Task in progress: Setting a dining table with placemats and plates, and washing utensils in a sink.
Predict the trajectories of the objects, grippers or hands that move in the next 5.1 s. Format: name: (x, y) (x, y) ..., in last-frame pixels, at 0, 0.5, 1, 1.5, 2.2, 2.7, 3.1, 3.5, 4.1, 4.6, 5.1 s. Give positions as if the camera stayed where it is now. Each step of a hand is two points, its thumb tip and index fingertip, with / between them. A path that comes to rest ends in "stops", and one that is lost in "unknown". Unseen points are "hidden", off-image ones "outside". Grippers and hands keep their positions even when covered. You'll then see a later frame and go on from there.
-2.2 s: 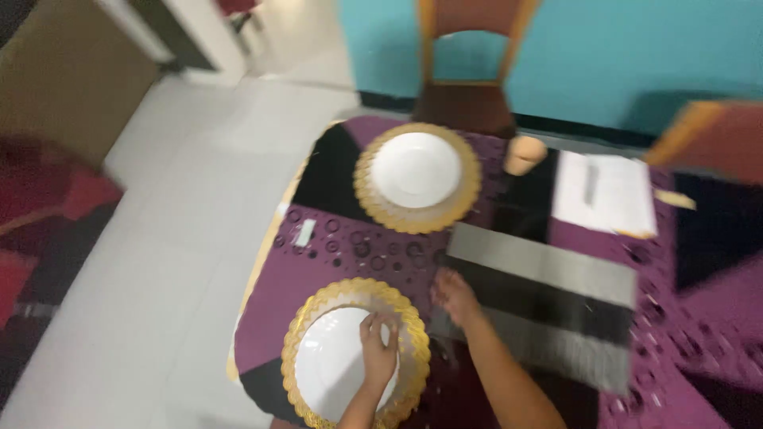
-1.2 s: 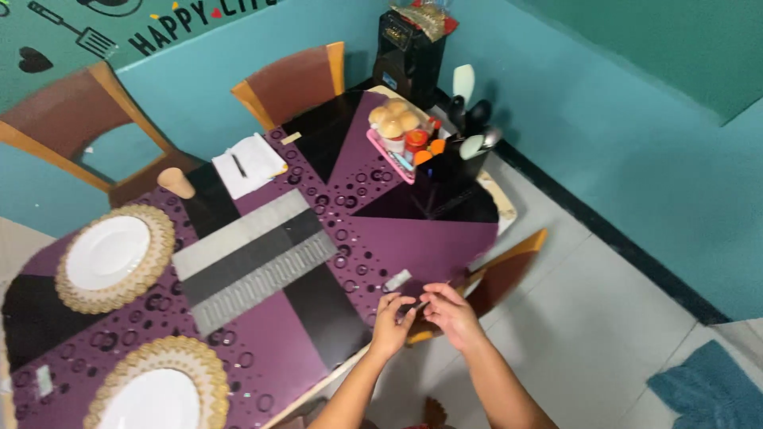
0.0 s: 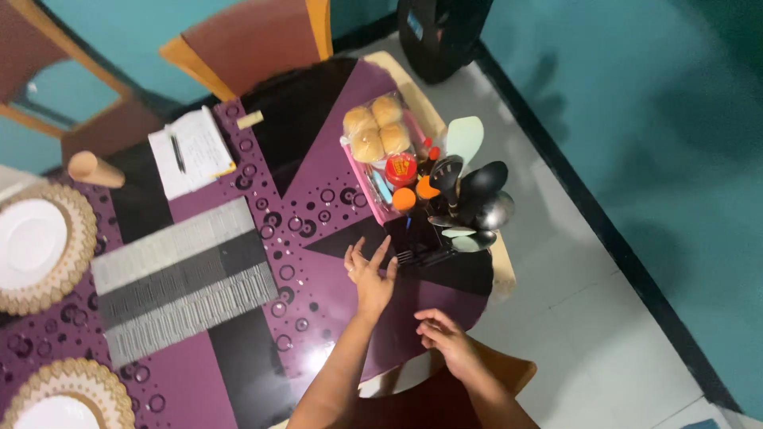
left hand: (394, 263)/(389, 240) (383, 256)/(386, 236) (388, 254)/(396, 228) (387, 255)/(400, 229) (384, 268)/(394, 238) (370, 320)/(370, 292) (334, 405)/(322, 381) outside outside outside outside
right hand: (424, 325)/(417, 320) (421, 301)/(414, 294) (415, 299)/(409, 289) (410, 284)/(409, 257) (420, 272)/(423, 241) (397, 304)/(390, 270) (348, 377)/(332, 340) outside outside outside outside

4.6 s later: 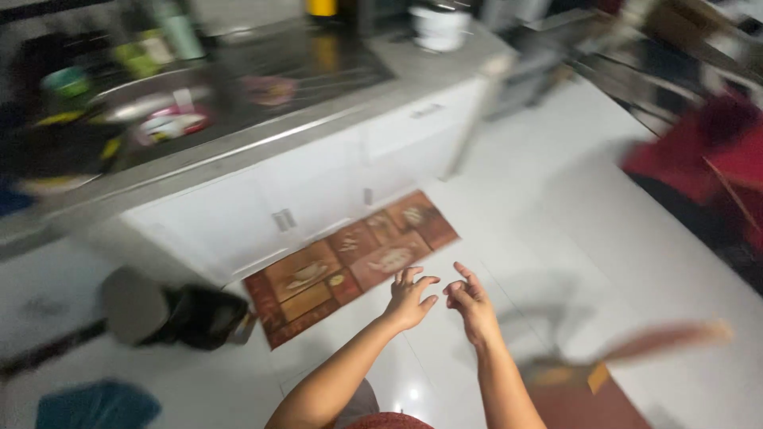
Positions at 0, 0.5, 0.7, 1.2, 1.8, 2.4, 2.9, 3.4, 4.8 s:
left hand: (435, 299)/(437, 279) (315, 186)/(308, 174) (297, 161)/(290, 151) (195, 126)/(181, 119) (124, 82)/(118, 78) (144, 74)/(138, 73) (140, 86)/(129, 80) (135, 80)/(127, 80) (138, 91)/(134, 87)
right hand: (453, 286)/(455, 265) (339, 174)/(334, 163) (316, 142)/(311, 135) (202, 95)/(198, 97) (163, 72)/(160, 75) (193, 59)/(192, 61) (183, 88)/(179, 80) (193, 82)/(193, 81) (128, 31)/(137, 33)

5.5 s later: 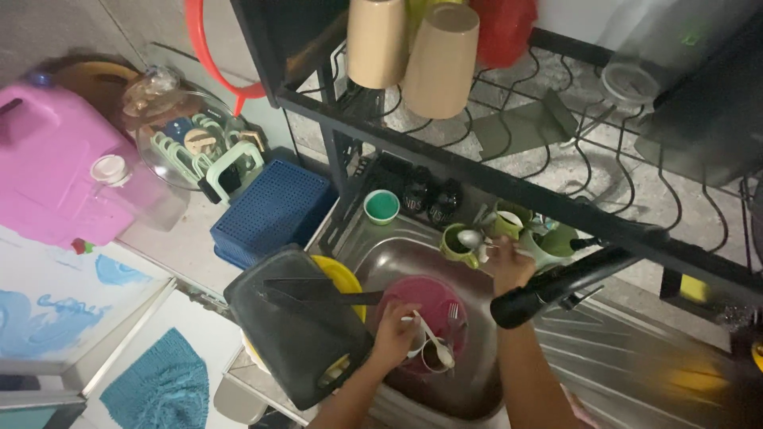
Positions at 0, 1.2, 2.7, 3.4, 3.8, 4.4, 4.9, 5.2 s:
bunch of metal spoons and forks: (486, 243) (419, 328) (415, 310) (447, 274) (448, 282) (459, 301) (464, 319) (459, 320)
left hand: (417, 319)/(417, 308) (420, 326)/(430, 323) (417, 299)/(421, 293) (447, 263)/(451, 258) (449, 271)/(451, 262) (461, 303)/(466, 296) (469, 319)/(473, 315) (464, 311)/(468, 315)
right hand: (504, 241)/(499, 244) (479, 348)/(467, 345) (487, 239)/(489, 232) (478, 229)/(475, 212) (505, 260)/(503, 257) (494, 319)/(498, 314) (499, 346)/(501, 340) (663, 293)/(681, 285)

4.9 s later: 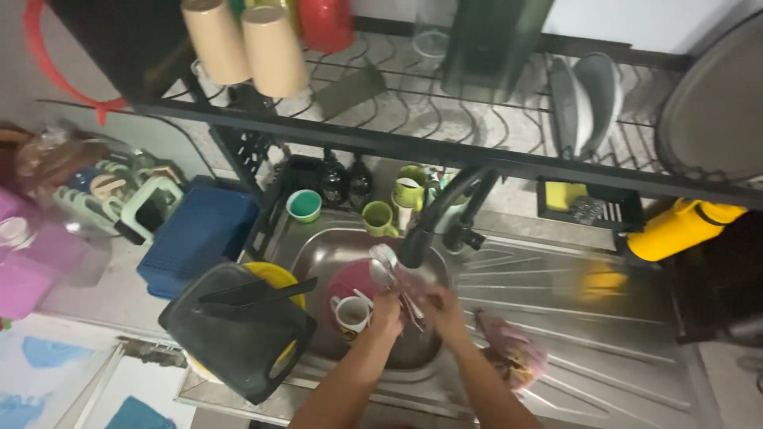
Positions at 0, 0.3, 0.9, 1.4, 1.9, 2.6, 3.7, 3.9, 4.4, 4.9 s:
bunch of metal spoons and forks: (395, 284) (386, 284) (377, 273) (354, 279) (314, 241) (288, 202) (328, 264) (337, 281) (338, 293) (333, 289)
yellow sponge: (564, 194) (564, 194) (551, 188) (527, 239) (348, 231) (313, 181) (353, 237) (365, 257) (365, 269) (358, 266)
white plastic serving spoon: (408, 182) (408, 182) (408, 182) (408, 182) (408, 182) (408, 182) (408, 182) (408, 182) (412, 234) (416, 280)
left hand: (399, 283)/(402, 278) (389, 275)/(394, 277) (380, 273)/(385, 273) (366, 272)/(366, 279) (339, 241)/(334, 246) (307, 189)/(302, 198) (342, 249)/(339, 257) (353, 268)/(350, 273) (353, 278)/(347, 284) (347, 276)/(342, 282)
right hand: (427, 296)/(428, 292) (539, 215)/(548, 204) (550, 186)/(586, 166) (541, 246)/(560, 241) (366, 225)/(367, 217) (334, 163)/(334, 142) (444, 241)/(444, 232) (448, 241)/(453, 236) (404, 284)/(401, 269) (426, 279)/(423, 268)

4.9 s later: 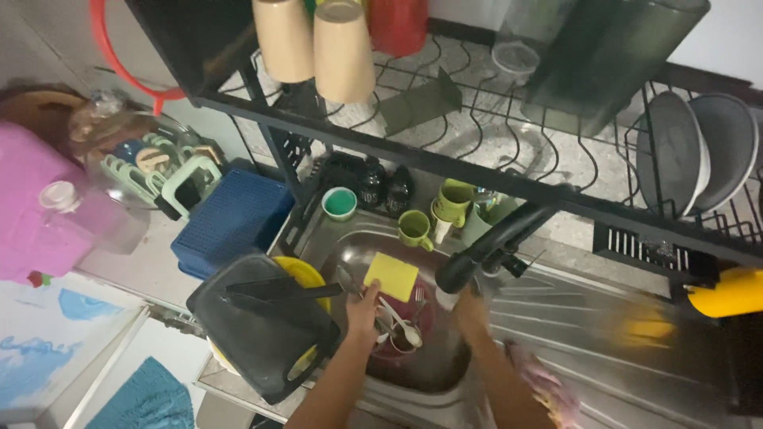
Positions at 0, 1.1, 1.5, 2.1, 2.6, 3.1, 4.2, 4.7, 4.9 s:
bunch of metal spoons and forks: (360, 294) (349, 287) (359, 229) (364, 201) (359, 233) (384, 296) (392, 294) (400, 293) (412, 290)
yellow sponge: (391, 276) (380, 266) (389, 210) (395, 190) (391, 216) (414, 279) (409, 297) (420, 306) (425, 298)
white plastic serving spoon: (447, 297) (445, 204) (438, 230) (449, 228) (460, 226) (530, 251) (428, 286) (447, 314) (481, 322)
left hand: (377, 283)/(370, 288) (366, 272)/(362, 278) (376, 217)/(367, 226) (383, 193)/(377, 198) (377, 224)/(373, 227) (400, 282)/(398, 284) (417, 301)/(417, 300) (422, 311)/(427, 312) (422, 292)/(429, 304)
right hand: (455, 296)/(454, 283) (452, 206)/(452, 204) (422, 179)/(426, 170) (406, 162)/(414, 176) (463, 234)/(455, 217) (531, 266)/(533, 249) (426, 306)/(428, 299) (443, 319)/(442, 329) (477, 326)/(482, 328)

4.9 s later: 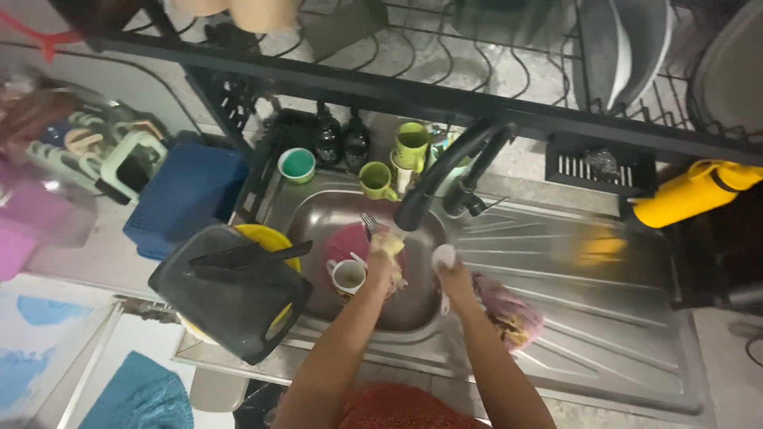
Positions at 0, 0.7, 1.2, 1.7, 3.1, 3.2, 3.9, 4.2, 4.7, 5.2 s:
bunch of metal spoons and forks: (376, 238) (384, 262) (365, 266) (377, 264) (387, 260) (386, 262) (384, 263) (399, 281) (366, 254) (347, 264)
yellow sponge: (389, 244) (403, 266) (388, 272) (403, 233) hidden hidden (408, 247) (418, 247) hidden hidden
white plastic serving spoon: (444, 260) (534, 210) stops
left hand: (385, 239)/(394, 250) (398, 256)/(399, 257) (380, 280)/(382, 270) (389, 260)/(394, 276) (391, 268)/(396, 268) (387, 266)/(392, 267) (391, 278)/(390, 283) (395, 293)/(389, 303) (372, 257)/(379, 260) (358, 268)/(360, 268)
right hand: (439, 263)/(446, 265) (474, 276)/(492, 260) (377, 274)/(391, 241) (389, 238)/(397, 230) (408, 237)/(413, 234) (408, 238)/(412, 234) (423, 223)/(403, 224) (418, 231)/(411, 249) (381, 245)/(377, 247) (388, 256)/(397, 238)

